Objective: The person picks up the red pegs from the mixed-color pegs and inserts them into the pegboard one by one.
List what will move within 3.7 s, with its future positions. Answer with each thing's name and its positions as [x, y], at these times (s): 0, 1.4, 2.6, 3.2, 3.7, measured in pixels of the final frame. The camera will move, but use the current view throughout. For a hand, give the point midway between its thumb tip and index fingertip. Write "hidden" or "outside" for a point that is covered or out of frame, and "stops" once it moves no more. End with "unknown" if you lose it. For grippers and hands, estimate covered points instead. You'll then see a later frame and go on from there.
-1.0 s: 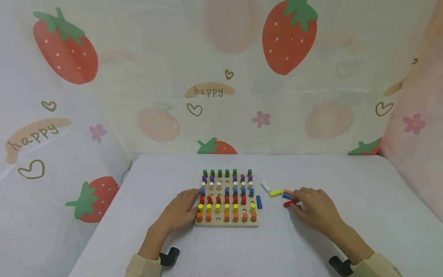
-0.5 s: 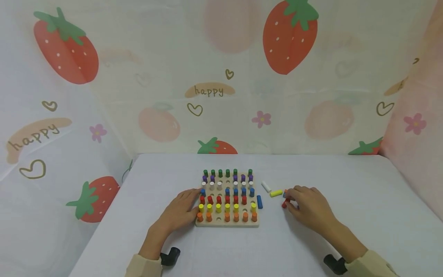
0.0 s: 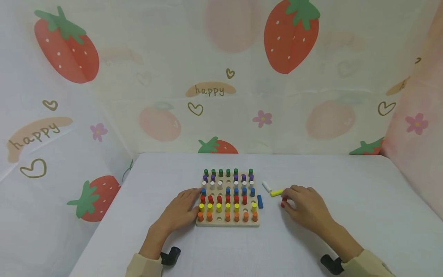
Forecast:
red wooden peg: [284, 202] [265, 200] [254, 199] stops
right hand: [276, 198] [257, 195] [246, 196] [250, 196] [258, 198]

